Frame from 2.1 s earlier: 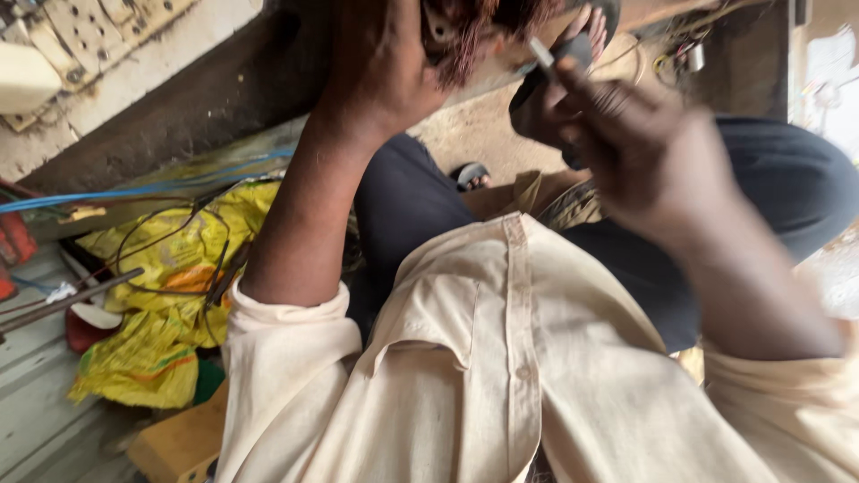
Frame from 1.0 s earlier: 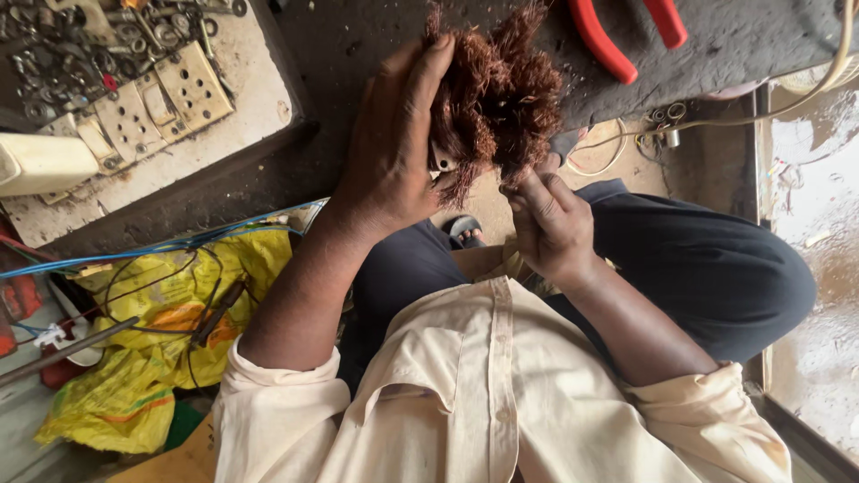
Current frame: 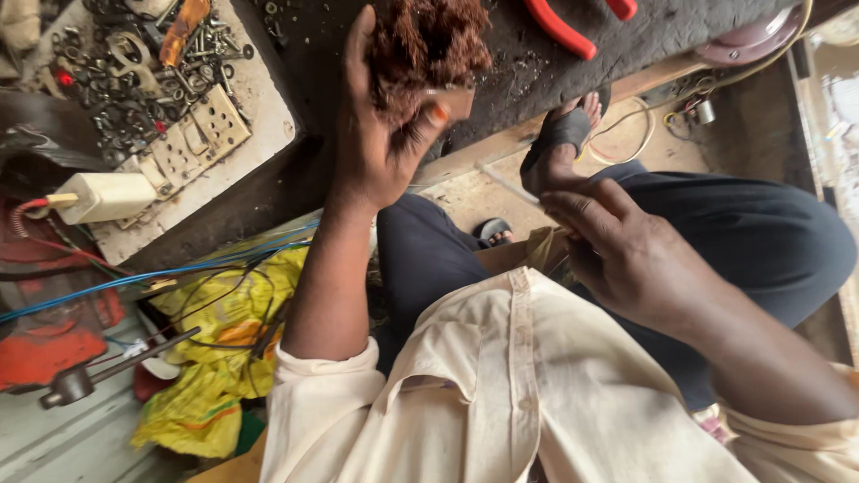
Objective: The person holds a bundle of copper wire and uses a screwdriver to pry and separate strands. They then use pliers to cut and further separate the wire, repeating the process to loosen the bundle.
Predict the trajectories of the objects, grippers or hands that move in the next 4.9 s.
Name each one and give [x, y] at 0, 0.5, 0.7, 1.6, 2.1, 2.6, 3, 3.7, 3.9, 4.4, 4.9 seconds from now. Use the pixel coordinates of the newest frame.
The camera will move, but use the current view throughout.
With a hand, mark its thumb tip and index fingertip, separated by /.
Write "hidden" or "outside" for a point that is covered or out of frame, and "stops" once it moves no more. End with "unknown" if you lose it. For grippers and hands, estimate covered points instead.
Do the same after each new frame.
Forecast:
copper wire bundle on metal core: [427, 56] [427, 72] [428, 72] [448, 78] [454, 81] [459, 84] [463, 90] [460, 90] [464, 93] [478, 99] [475, 86]
red-handled flat screwdriver: [553, 211] [575, 192] [566, 161] [561, 141] [565, 139] [573, 141] [575, 140] [562, 150] [561, 156] [526, 158] [514, 161]
left hand: [437, 112]/[363, 24] [411, 99]/[366, 26] [413, 102]/[364, 28] [445, 117]/[388, 19] [451, 117]/[392, 22] [452, 126]/[393, 29] [462, 136]/[399, 32] [465, 142]/[402, 29] [469, 140]/[403, 32] [500, 144]/[435, 37] [489, 128]/[428, 21]
right hand: [568, 253]/[541, 196] [584, 232]/[574, 186] [573, 205]/[565, 153] [600, 190]/[567, 130] [583, 178]/[568, 137] [584, 176]/[570, 145] [600, 170]/[573, 152] [615, 198]/[571, 141] [593, 213]/[568, 139] [525, 177]/[522, 132] [502, 171]/[505, 135]

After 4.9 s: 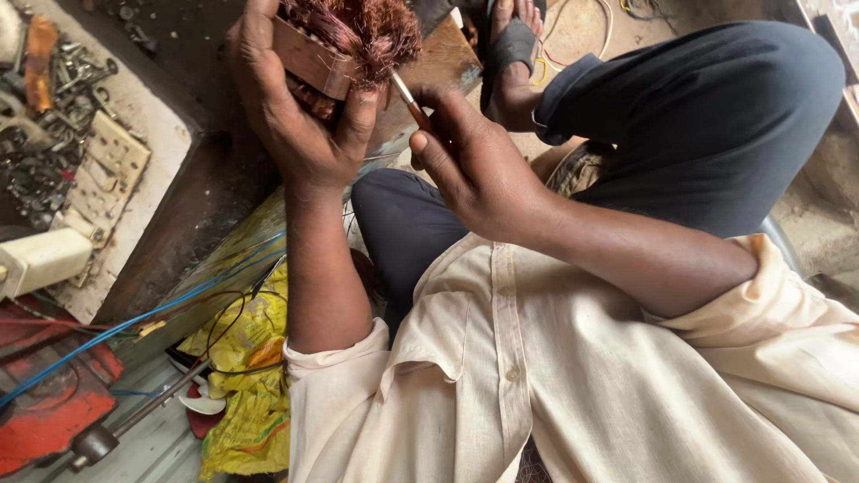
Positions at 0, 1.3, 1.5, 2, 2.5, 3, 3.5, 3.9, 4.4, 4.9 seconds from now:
copper wire bundle on metal core: [342, 54] [303, 53] [305, 57] [308, 47] [313, 59] [305, 60] [302, 70] [307, 76] [285, 101] [270, 87]
red-handled flat screwdriver: [423, 122] [371, 84] [372, 83] [372, 79] [378, 104] [397, 94] [357, 101] [386, 90] [406, 93] [388, 85]
left hand: [375, 95]/outside [370, 113]/[197, 25] [362, 103]/[194, 21] [382, 116]/[195, 15] [376, 114]/[212, 17] [374, 116]/[205, 26] [367, 121]/[196, 32] [372, 129]/[202, 36] [358, 154]/[177, 52] [336, 137]/[151, 40]
right hand: [412, 137]/[404, 95] [377, 102]/[380, 91] [375, 96]/[385, 111] [379, 85]/[394, 123] [386, 98]/[394, 146] [395, 102]/[400, 108] [359, 113]/[387, 114] [386, 105]/[411, 104] [395, 96]/[406, 100] [370, 87]/[394, 115]

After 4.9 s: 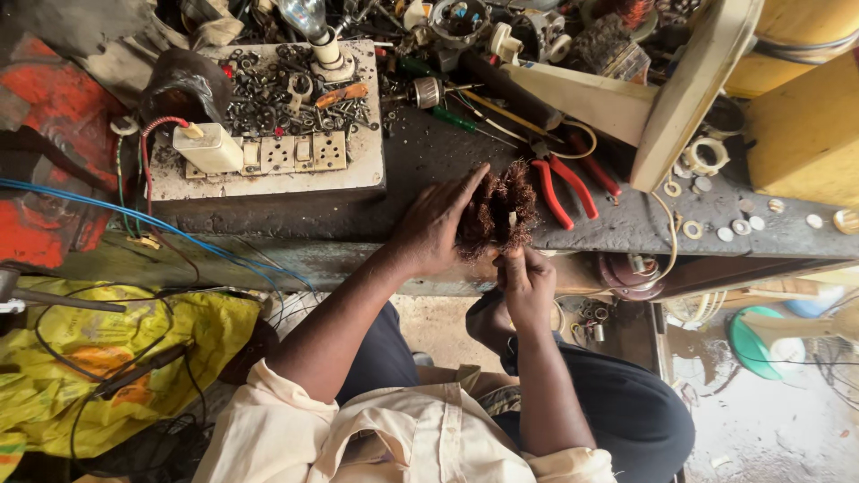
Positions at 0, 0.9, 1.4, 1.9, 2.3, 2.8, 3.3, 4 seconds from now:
copper wire bundle on metal core: [498, 212] [507, 210] [519, 205] [530, 210] [524, 209] [520, 213] stops
red-handled flat screwdriver: [515, 252] [521, 290] [520, 252] [524, 258] [516, 277] [521, 310] [523, 293] [521, 284]
left hand: [492, 251]/[481, 160] [498, 250]/[488, 160] [514, 250]/[503, 152] [507, 243]/[531, 202] [519, 251]/[518, 221] [514, 251]/[511, 228] [515, 247]/[509, 226] [513, 246]/[514, 222]
right hand: [513, 247]/[498, 265] [517, 277]/[507, 288] [521, 245]/[504, 258] [528, 254]/[505, 267] [524, 265]/[498, 281] [522, 289]/[497, 301] [514, 285]/[510, 293] [512, 287]/[517, 281]

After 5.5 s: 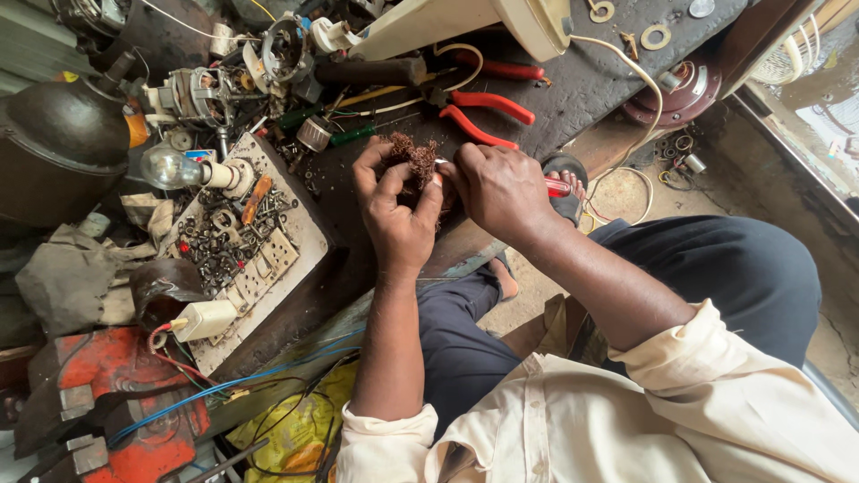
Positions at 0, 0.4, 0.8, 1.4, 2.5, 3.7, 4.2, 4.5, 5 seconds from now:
copper wire bundle on metal core: [416, 174] [419, 176] [417, 173] [420, 174] [427, 186] [432, 187] [431, 188] [429, 190] [430, 181]
red-handled flat screwdriver: [497, 177] [501, 193] [479, 209] [487, 190] [481, 221] [478, 241] [477, 241] [485, 227] [500, 248]
left hand: [434, 181]/[424, 167] [436, 191]/[422, 179] [436, 189]/[423, 174] [447, 197]/[429, 181] [454, 212]/[435, 196] [459, 212]/[440, 198] [458, 214]/[437, 200] [456, 227]/[435, 204] [431, 187]/[432, 193]
right hand: [444, 168]/[473, 170] [450, 183]/[474, 183] [451, 206]/[461, 189] [457, 195]/[478, 189] [462, 209]/[467, 231] [468, 217]/[482, 233] [461, 223]/[477, 233] [469, 212]/[476, 230] [469, 202]/[467, 233]

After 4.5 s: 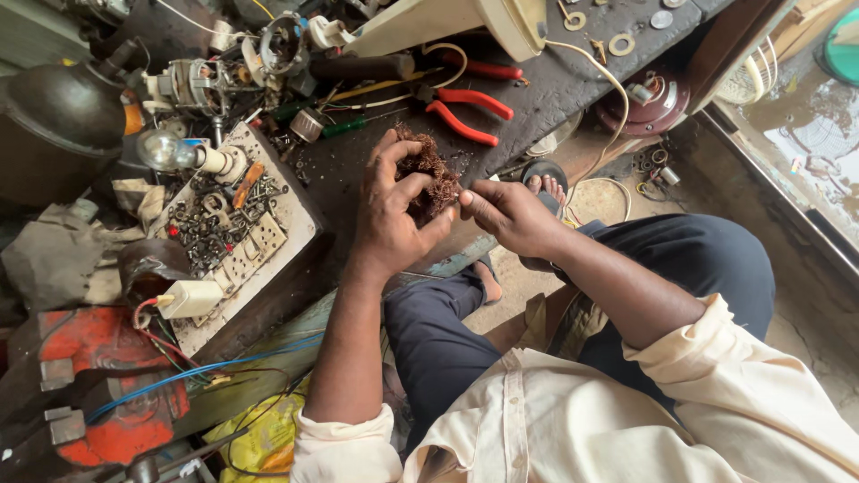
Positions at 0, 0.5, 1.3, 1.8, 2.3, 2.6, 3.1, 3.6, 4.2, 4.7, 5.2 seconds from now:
copper wire bundle on metal core: [425, 176] [426, 166] [412, 161] [403, 151] [394, 150] [397, 148] [386, 142] [397, 142] stops
red-handled flat screwdriver: [481, 205] [495, 225] [494, 225] [499, 216] [436, 171] [256, 80] [203, 75] [203, 75] [203, 75] [203, 75] hidden
red-handled cutting pliers: [456, 107] [456, 107] [456, 107] [456, 107] [456, 107] [456, 107] [456, 107] [449, 88] [520, 169] [474, 200] [473, 172]
left hand: [451, 212]/[431, 190] [428, 171]/[428, 179] [394, 119]/[401, 127] [376, 105]/[390, 109] [408, 187]/[411, 148] [405, 171]/[404, 132] [392, 145]/[386, 108] [394, 147]/[402, 124] [388, 148]/[405, 130] stops
right hand: [464, 200]/[470, 219] [463, 189]/[461, 220] [459, 185]/[454, 214] [465, 220]/[467, 211] [491, 157]/[494, 145] [362, 58]/[362, 40] [366, 25]/[354, 2] [445, 129]/[434, 76] [505, 185]/[502, 181] [463, 214]/[460, 192] [469, 188]/[472, 182]

